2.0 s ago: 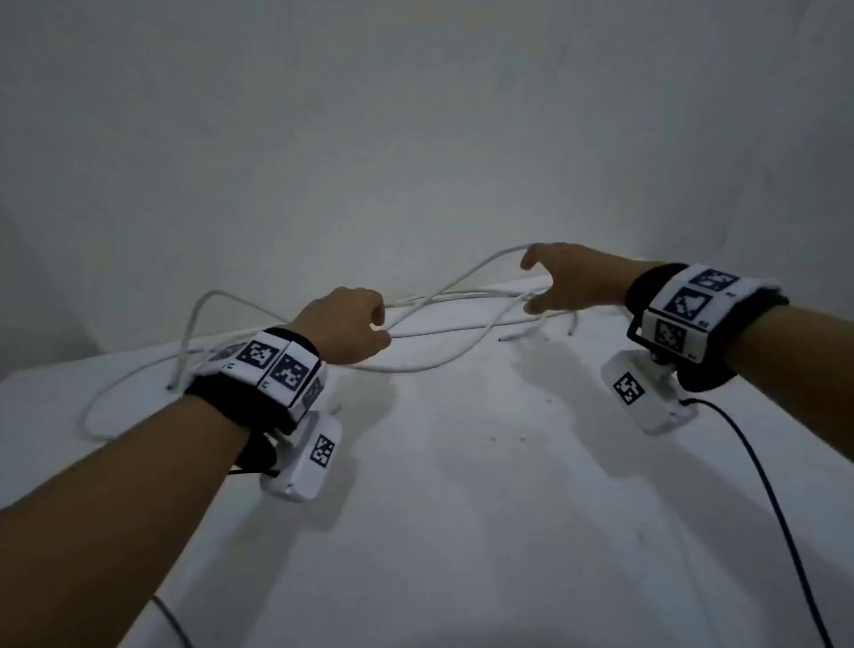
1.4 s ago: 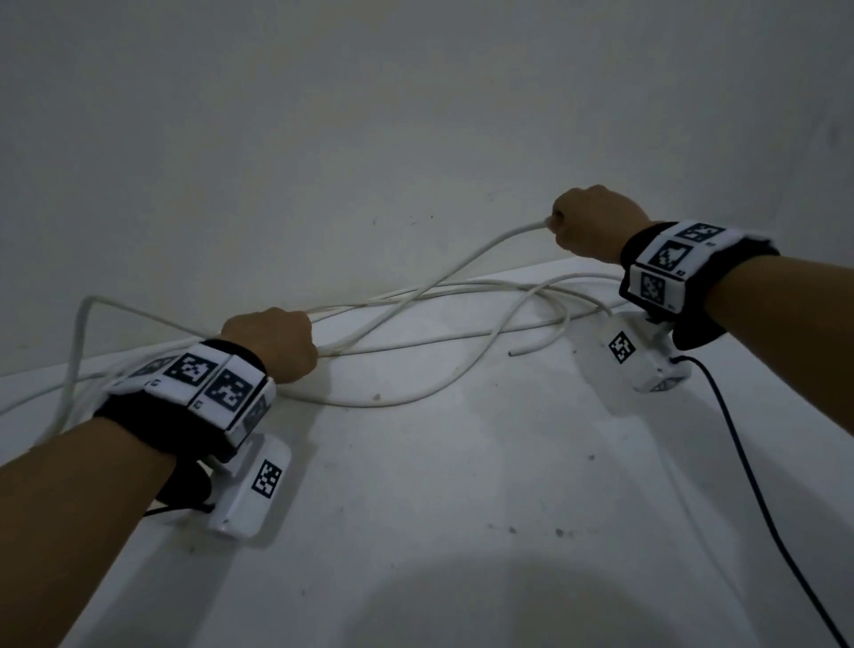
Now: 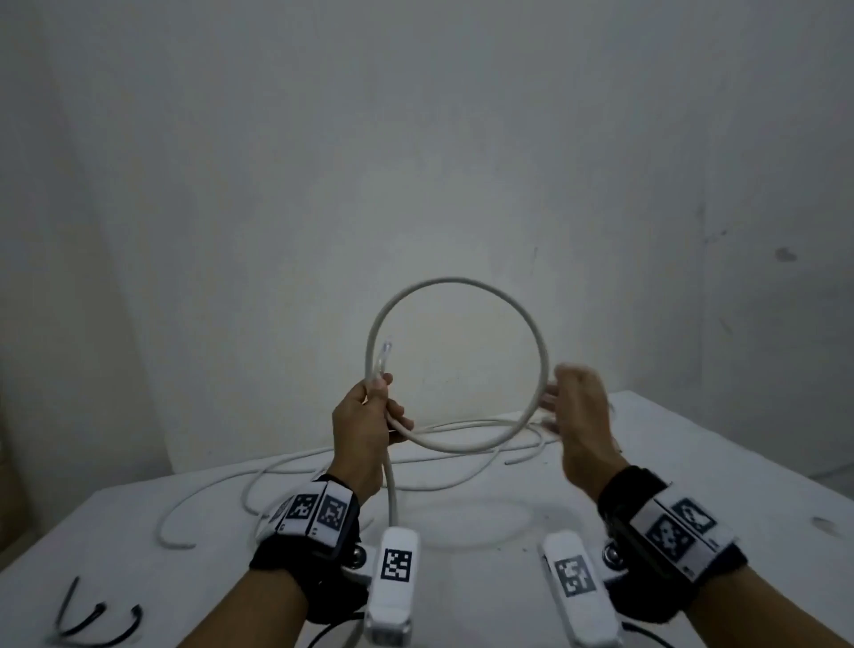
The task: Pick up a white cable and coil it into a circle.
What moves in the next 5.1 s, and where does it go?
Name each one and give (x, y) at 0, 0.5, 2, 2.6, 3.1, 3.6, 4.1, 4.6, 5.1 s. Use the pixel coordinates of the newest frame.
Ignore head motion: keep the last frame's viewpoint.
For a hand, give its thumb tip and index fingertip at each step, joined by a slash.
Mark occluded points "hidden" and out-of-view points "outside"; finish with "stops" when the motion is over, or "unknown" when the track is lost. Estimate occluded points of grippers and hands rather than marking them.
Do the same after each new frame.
white cable: (447, 367) (464, 430) (439, 412) (431, 419) (416, 453) (424, 470) (423, 443) (415, 443) (418, 450)
left hand: (380, 375)/(397, 379) (419, 391)/(427, 402) (398, 375)/(394, 391) (380, 372)/(395, 375) (383, 389)/(397, 410) (395, 397)/(411, 418) (383, 398)/(402, 406) (361, 399)/(380, 413) (371, 398)/(370, 423)
right hand: (559, 363)/(546, 370) (488, 361)/(483, 367) (412, 466)/(423, 451) (406, 436)/(417, 451) (403, 410)/(404, 385) (418, 399)/(427, 403) (448, 396)/(470, 414) (435, 390)/(431, 378) (441, 402)/(432, 401)

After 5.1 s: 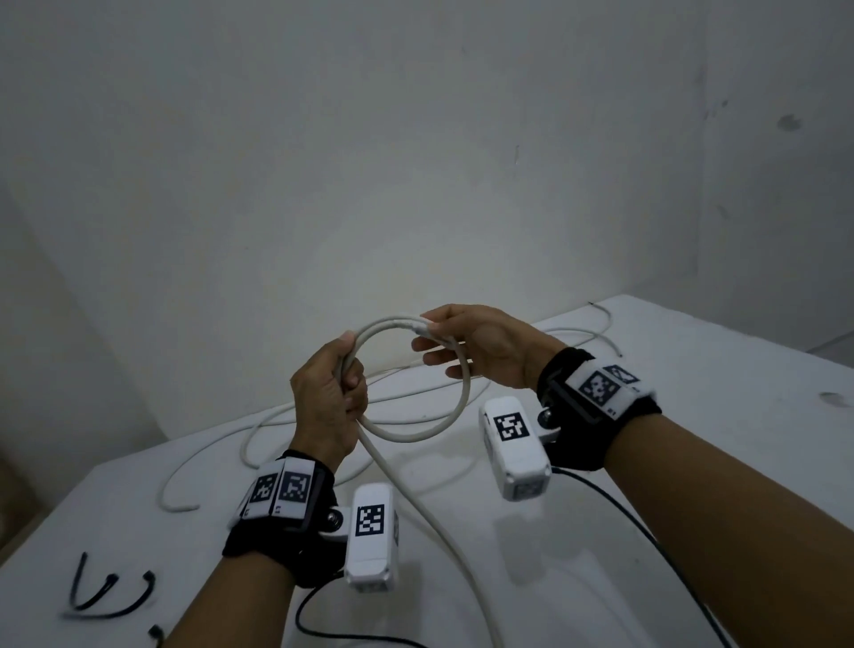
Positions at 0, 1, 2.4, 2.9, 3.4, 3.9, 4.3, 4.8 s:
white cable: (408, 383) (424, 378) (349, 328) (390, 371) (420, 378) (431, 395) (434, 408) (445, 420)
left hand: (348, 335)/(349, 362) (357, 335)/(386, 333) (253, 268)/(280, 289) (302, 320)/(320, 343) (341, 324)/(356, 352) (371, 334)/(384, 365) (382, 341)/(400, 370) (367, 342)/(421, 380)
right hand: (426, 328)/(417, 329) (423, 306)/(418, 328) (460, 348)/(430, 357) (533, 324)/(506, 325) (497, 322)/(480, 307) (447, 319)/(446, 350) (452, 332)/(447, 361) (452, 345)/(438, 365)

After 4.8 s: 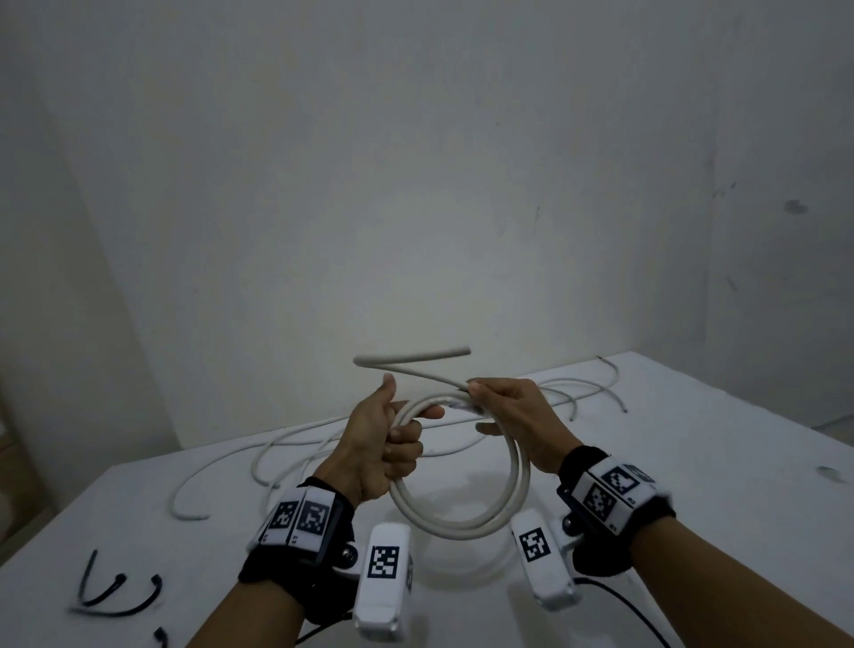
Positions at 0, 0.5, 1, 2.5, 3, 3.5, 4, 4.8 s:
white cable: (458, 454) (461, 459) (461, 473) (401, 401) (355, 444) (309, 489) (219, 516) (15, 604)
black zip tie: (160, 637) (160, 637) (160, 637) (160, 637) hidden hidden hidden outside
left hand: (393, 374)/(439, 414) (398, 379)/(446, 420) (418, 413)/(425, 433) (353, 353)/(390, 372) (328, 401)/(308, 410) (279, 422)/(252, 436) (191, 442)/(174, 456) outside
right hand: (469, 385)/(455, 402) (471, 384)/(457, 398) (469, 398)/(454, 404) (371, 450)/(379, 449) (315, 481)/(333, 468) (340, 413)/(353, 435) (256, 424)/(287, 474) outside/(140, 647)

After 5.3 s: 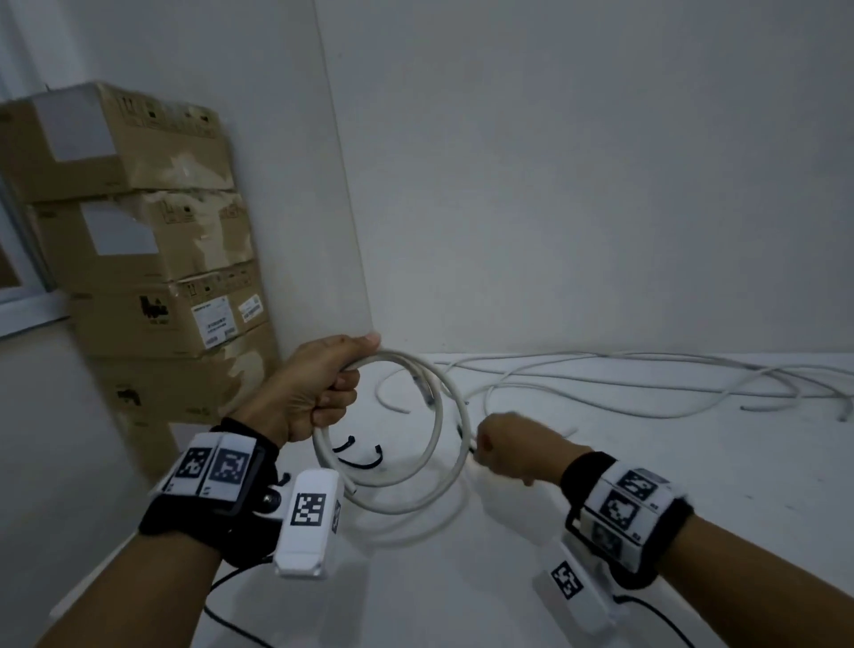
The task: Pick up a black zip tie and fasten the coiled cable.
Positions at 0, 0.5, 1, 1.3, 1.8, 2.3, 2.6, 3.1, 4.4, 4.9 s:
white cable: (394, 432) (558, 410) (683, 441) (645, 454) (626, 463) (642, 463) (660, 452) (668, 456) (701, 497) (713, 498)
black zip tie: (466, 441) (736, 333) (699, 373) (709, 349) (685, 349) (711, 365) (731, 377) (745, 387) (762, 411) (835, 364)
left hand: (377, 333)/(358, 355) (549, 306)/(525, 334) (674, 326)/(646, 354) (660, 350)/(659, 357) (634, 350)/(630, 367) (646, 354)/(645, 370) (668, 362)/(674, 376) (678, 372)/(683, 386) (715, 381)/(701, 387) (727, 386)/(724, 397)
right hand: (479, 449)/(494, 461) (745, 367)/(733, 377) (672, 410)/(665, 402) (665, 405)/(671, 388) (673, 383)/(649, 381) (698, 357)/(682, 367) (704, 354)/(685, 369) (711, 361)/(705, 382) (707, 367)/(718, 378) (744, 280)/(753, 297)

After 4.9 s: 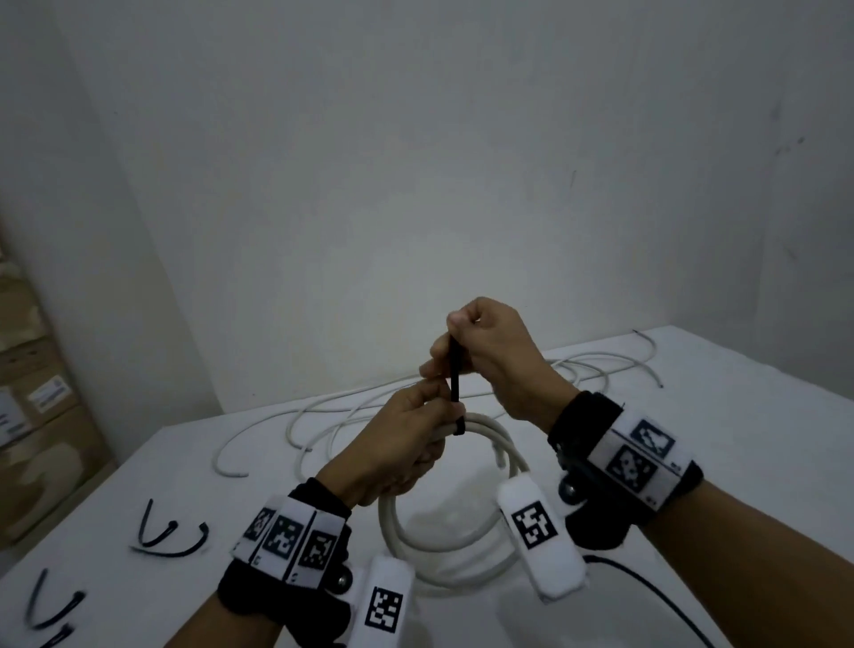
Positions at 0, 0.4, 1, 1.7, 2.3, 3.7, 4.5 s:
white cable: (451, 501) (458, 474) (475, 458) (467, 439) (470, 445) (453, 419) (453, 442)
black zip tie: (456, 385) (465, 372) (416, 327) (452, 314) (457, 316) (350, 372) (349, 381)
left hand: (457, 401)/(454, 411) (465, 368)/(464, 386) (427, 341)/(428, 364) (397, 362)/(409, 391) (423, 388)/(438, 398) (385, 377)/(392, 393) (384, 387)/(414, 392)
right hand: (452, 313)/(453, 327) (459, 302)/(461, 292) (455, 369)/(469, 394) (479, 348)/(500, 383) (477, 360)/(504, 394) (510, 340)/(485, 373) (505, 369)/(468, 389)

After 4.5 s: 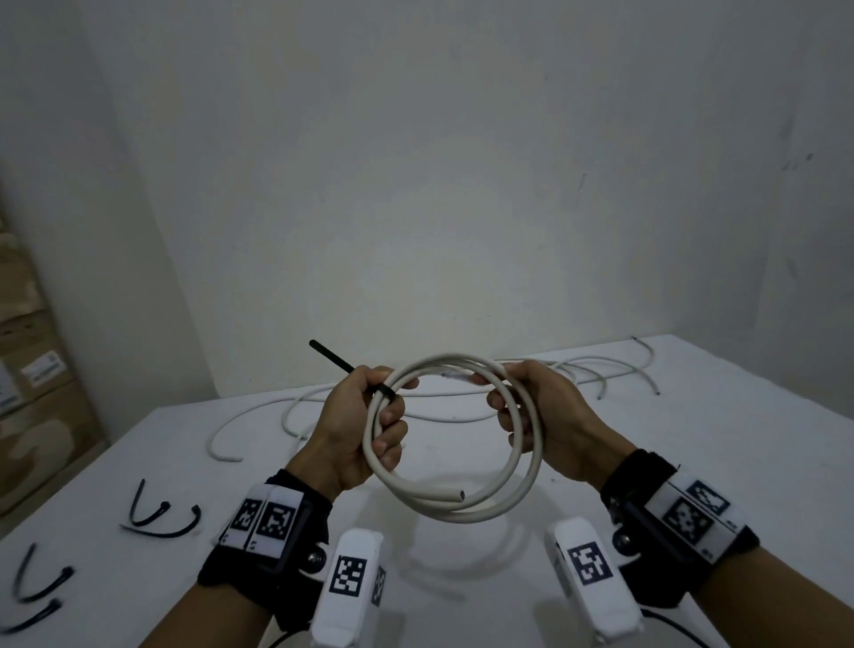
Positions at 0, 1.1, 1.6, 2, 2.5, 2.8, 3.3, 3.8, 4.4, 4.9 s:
white cable: (454, 437) (444, 470) (450, 481) (444, 470) (420, 416) (414, 406) (427, 420) (451, 427) (464, 417) (434, 467)
black zip tie: (352, 370) (358, 371) (366, 373) (354, 376) (302, 369) (293, 368) (311, 366) (340, 364) (355, 354) (352, 362)
left hand: (387, 378)/(417, 385) (413, 375)/(415, 400) (420, 380)/(425, 400) (403, 376)/(391, 398) (360, 350)/(346, 378) (346, 344)/(346, 374) (362, 349)/(373, 378) (379, 361)/(408, 383) (389, 354)/(400, 385) (391, 366)/(380, 401)
right hand: (508, 367)/(470, 384) (476, 381)/(479, 403) (495, 408)/(501, 427) (513, 401)/(483, 431) (487, 393)/(518, 369) (448, 456)/(467, 407) (441, 518)/(477, 498) (432, 489)/(470, 510) (428, 463)/(452, 491) (460, 415)/(483, 343)

